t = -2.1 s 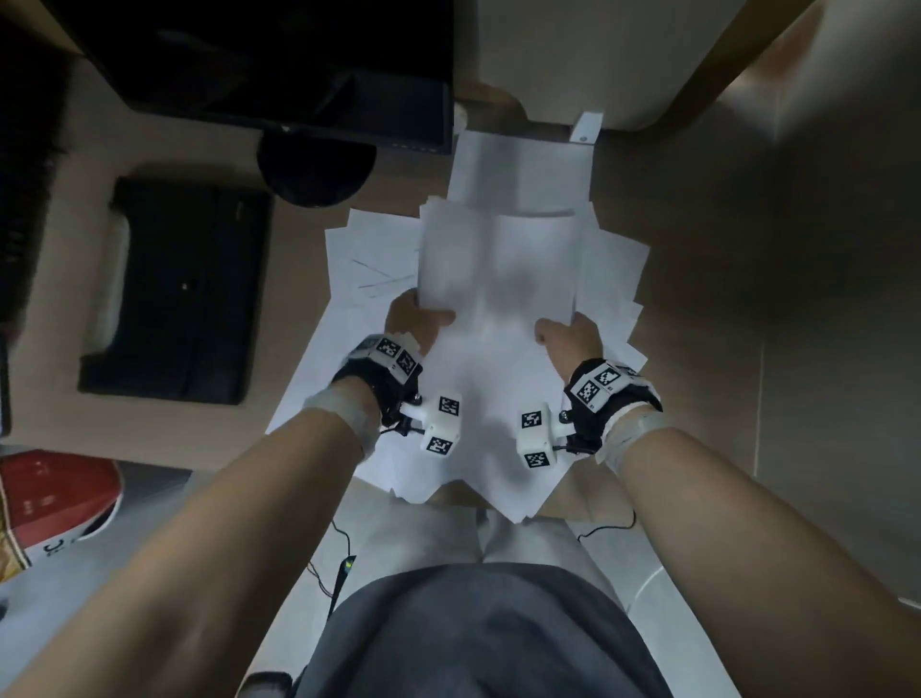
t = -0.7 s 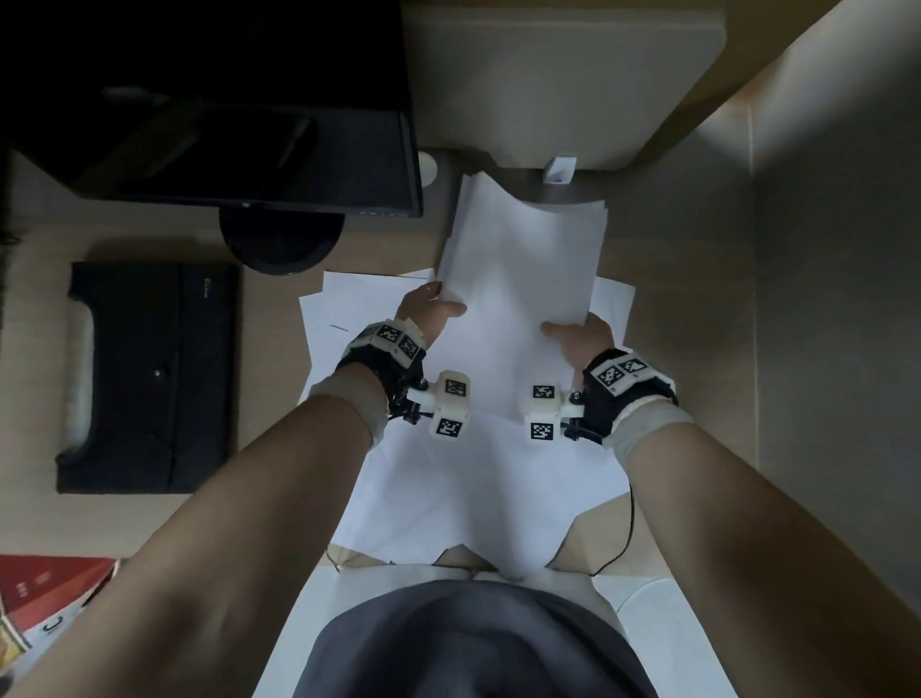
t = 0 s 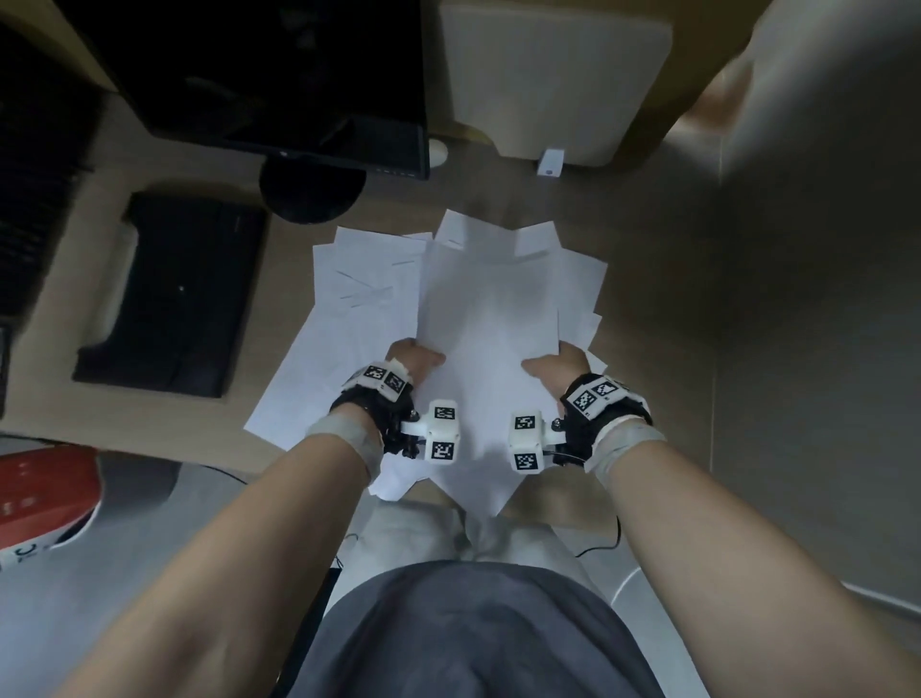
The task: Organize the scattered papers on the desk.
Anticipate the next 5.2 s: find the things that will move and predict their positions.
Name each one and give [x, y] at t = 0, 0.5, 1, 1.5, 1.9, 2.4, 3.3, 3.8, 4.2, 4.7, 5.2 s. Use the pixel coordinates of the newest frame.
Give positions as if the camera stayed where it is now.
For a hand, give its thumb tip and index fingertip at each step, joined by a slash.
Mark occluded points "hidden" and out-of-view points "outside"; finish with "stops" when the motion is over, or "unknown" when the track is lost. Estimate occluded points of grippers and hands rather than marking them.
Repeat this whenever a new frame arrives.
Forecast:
stack of white papers: [488, 353] [485, 225] [475, 261] [484, 230] [479, 261] [476, 281] [472, 295] [477, 275] [466, 321] [395, 384] [428, 338]
left hand: [446, 359]/[436, 356] [421, 288]/[417, 277] [429, 289]/[421, 265] [422, 265]/[423, 241] [410, 282]/[404, 262] [406, 284]/[401, 271] [415, 298]/[410, 283] [440, 282]/[419, 277] [430, 318]/[417, 319] [365, 379]/[348, 390] [389, 324]/[375, 333]
right hand: [524, 363]/[530, 356] [545, 290]/[553, 277] [518, 304]/[529, 287] [525, 292]/[530, 280] [523, 314]/[525, 300] [520, 249]/[546, 244] [532, 257]/[576, 245] [500, 298]/[516, 299] [490, 324]/[504, 331] [433, 381]/[434, 381] [461, 336]/[462, 347]

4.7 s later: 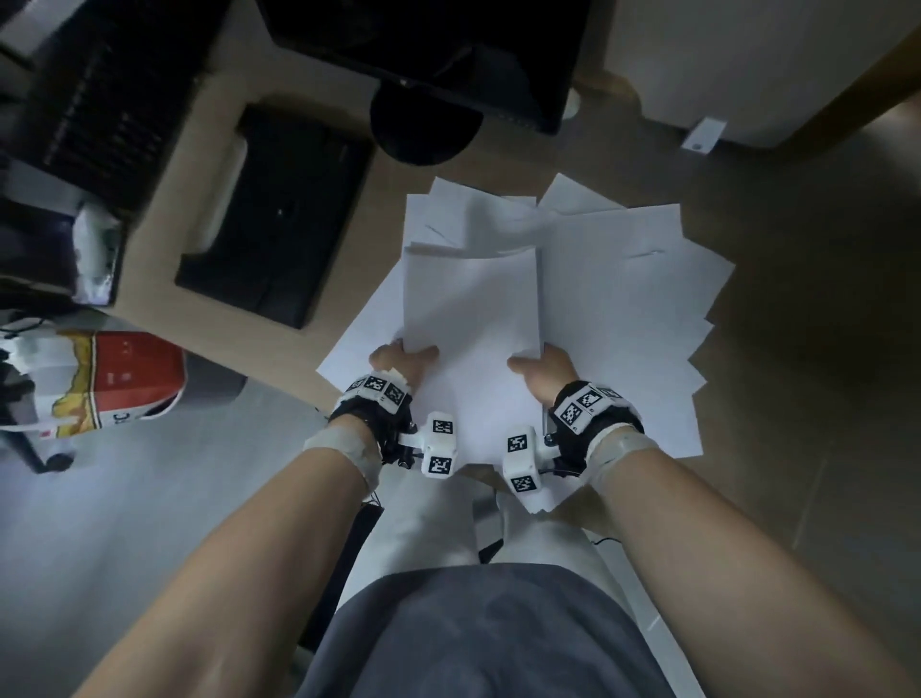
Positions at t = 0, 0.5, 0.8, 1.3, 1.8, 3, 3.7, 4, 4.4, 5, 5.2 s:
stack of white papers: [472, 355] [515, 313] [541, 299] [613, 328] [603, 318] [688, 382] [558, 315] [546, 316] [562, 313] [532, 326] [553, 327]
left hand: [445, 345]/[423, 350] [480, 292]/[459, 296] [502, 273]/[482, 271] [567, 309]/[545, 307] [556, 291]/[528, 287] [646, 344]/[613, 330] [520, 285]/[486, 286] [499, 283]/[474, 286] [519, 283]/[497, 287] [484, 313]/[458, 289] [491, 311]/[483, 294]
right hand: [512, 361]/[512, 360] [551, 319]/[549, 331] [581, 309]/[580, 311] [651, 328]/[673, 330] [624, 322]/[661, 332] [712, 412]/[731, 430] [591, 330]/[628, 318] [621, 303]/[607, 321] [622, 294]/[635, 339] [553, 326]/[572, 331] [594, 331]/[599, 334]

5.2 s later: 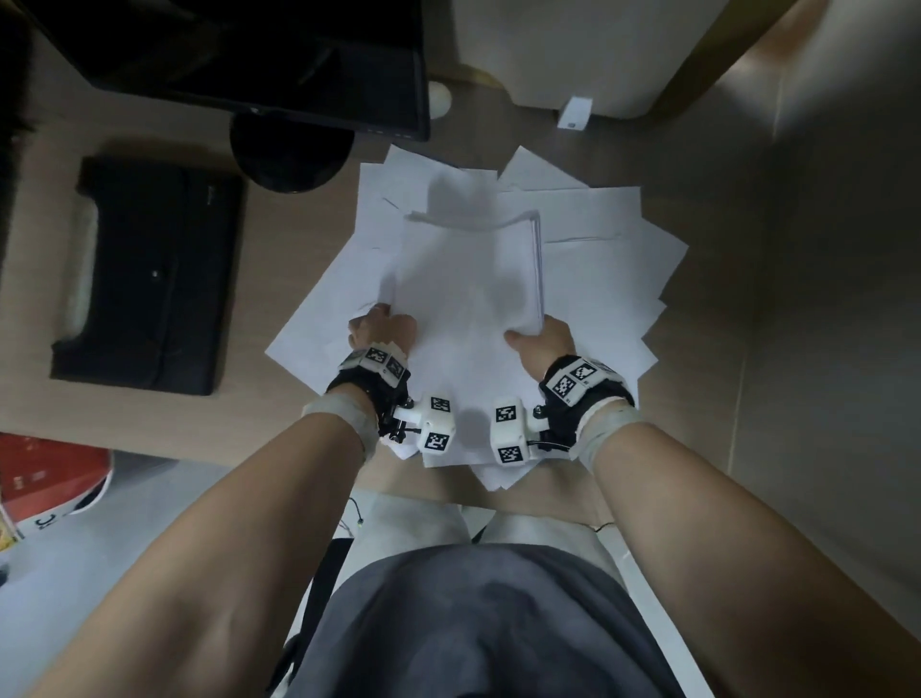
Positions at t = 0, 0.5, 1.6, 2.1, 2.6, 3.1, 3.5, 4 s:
stack of white papers: [469, 335] [578, 358] [585, 314] [584, 284] [579, 272] [602, 262] [611, 274] [496, 297]
left hand: [404, 335]/[395, 315] [524, 342]/[487, 316] [552, 272]/[530, 267] [540, 241]/[533, 202] [537, 244]/[527, 203] [564, 232]/[533, 202] [564, 221]/[510, 235] [432, 314]/[405, 307]
right hand: [508, 332]/[514, 333] [603, 352]/[628, 348] [590, 326]/[615, 360] [564, 325]/[556, 343] [576, 287]/[588, 337] [618, 289]/[628, 309] [651, 283]/[685, 309] [536, 289]/[550, 285]

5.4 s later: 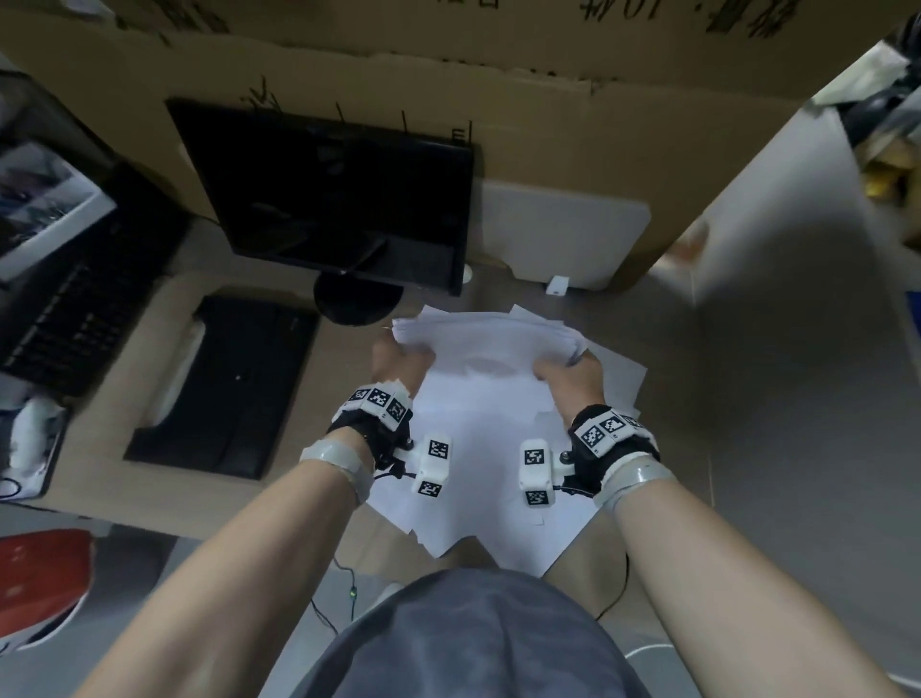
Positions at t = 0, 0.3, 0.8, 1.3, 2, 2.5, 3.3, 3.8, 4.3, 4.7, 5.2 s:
stack of white papers: [486, 350] [484, 352] [496, 356] [481, 354] [485, 347] [491, 359] [489, 363] [488, 397] [478, 384] [468, 335] [468, 352]
left hand: [422, 358]/[418, 340] [404, 346]/[418, 338] [444, 291]/[422, 309] [396, 319]/[420, 325] [431, 347]/[429, 335] [432, 365]/[425, 361] [436, 378]/[438, 367] [438, 419]/[425, 394] [445, 402]/[420, 387] [414, 347]/[411, 339] [414, 365]/[414, 356]
right hand: [537, 370]/[545, 356] [561, 360]/[558, 357] [558, 349]/[557, 353] [552, 373]/[540, 351] [562, 356]/[552, 345] [576, 356]/[562, 354] [549, 351]/[566, 321] [543, 383]/[550, 347] [534, 387]/[529, 357] [523, 338]/[522, 320] [526, 301]/[525, 300]

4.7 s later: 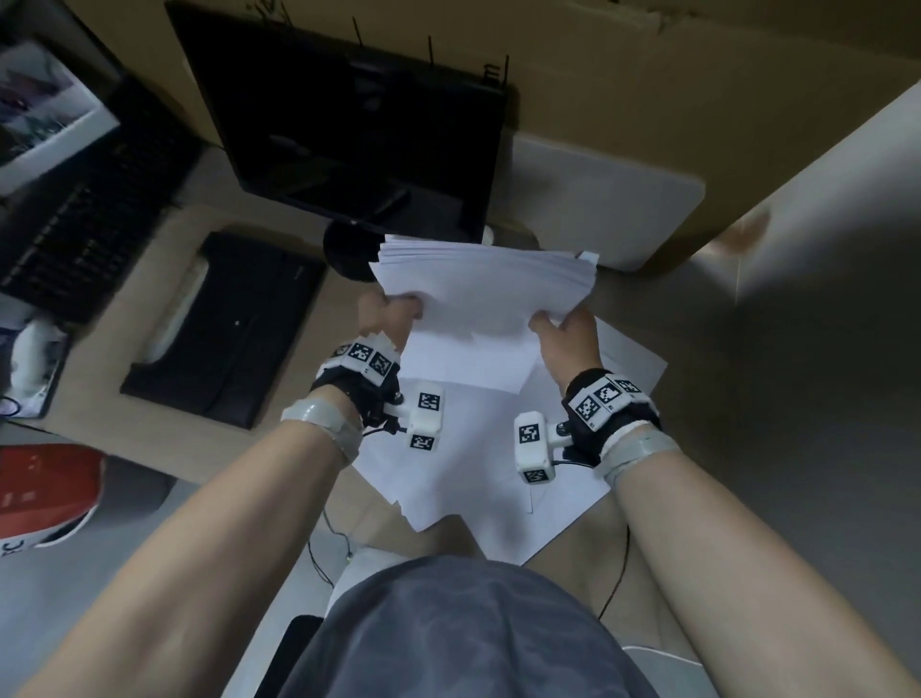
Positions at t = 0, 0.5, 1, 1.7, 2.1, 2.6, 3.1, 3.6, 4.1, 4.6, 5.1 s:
stack of white papers: [475, 309] [470, 330] [473, 322] [469, 327] [469, 322] [466, 314] [473, 311] [486, 428] [493, 427] [489, 428] [480, 419]
left hand: [414, 316]/[413, 307] [412, 336]/[412, 327] [419, 327]/[410, 321] [427, 330]/[415, 318] [422, 335]/[415, 318] [413, 331]/[408, 312] [424, 312]/[419, 309] [455, 407]/[443, 405] [459, 383]/[457, 372] [462, 401]/[448, 388] [447, 399]/[432, 382]
right hand: [536, 321]/[537, 299] [543, 282]/[541, 280] [564, 270]/[560, 269] [554, 275]/[551, 268] [538, 261]/[552, 260] [510, 331]/[527, 310] [524, 329]/[520, 333] [514, 426]/[526, 435] [504, 434]/[529, 476] [515, 438]/[545, 464] [507, 418]/[526, 424]

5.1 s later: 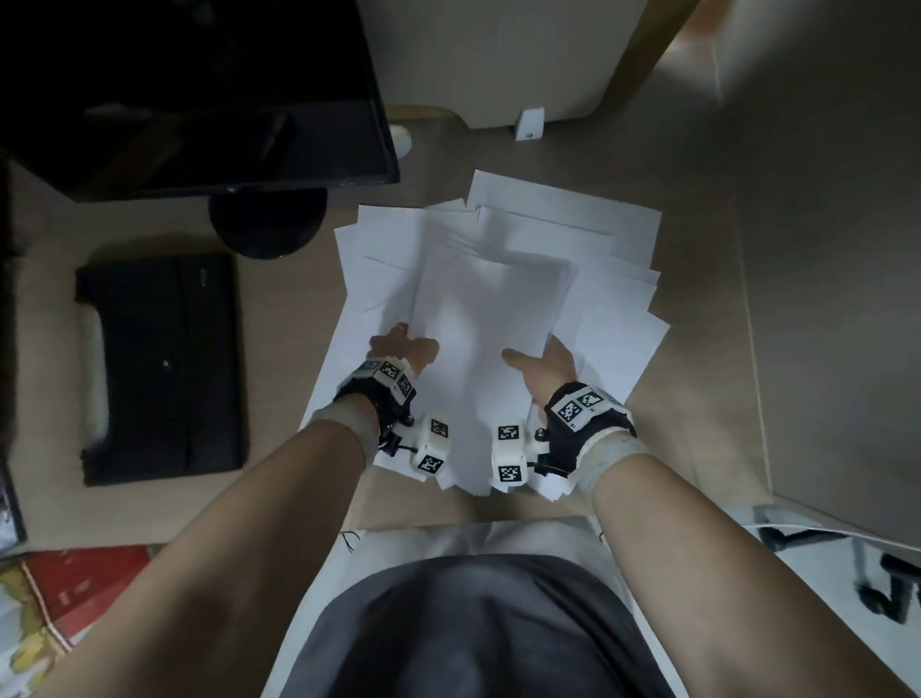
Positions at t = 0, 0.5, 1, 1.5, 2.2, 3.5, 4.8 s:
stack of white papers: [479, 360] [442, 382] [464, 355] [539, 312] [532, 300] [492, 268] [460, 374]
left hand: [436, 355]/[411, 339] [409, 386]/[375, 378] [416, 351]/[402, 356] [494, 298]/[470, 301] [503, 304]/[466, 294] [421, 260]/[468, 263] [448, 405]/[430, 418]
right hand: [508, 349]/[530, 344] [465, 372]/[489, 351] [512, 345]/[520, 334] [558, 314]/[609, 326] [545, 296]/[577, 327] [509, 280]/[533, 262] [478, 360]/[520, 320]

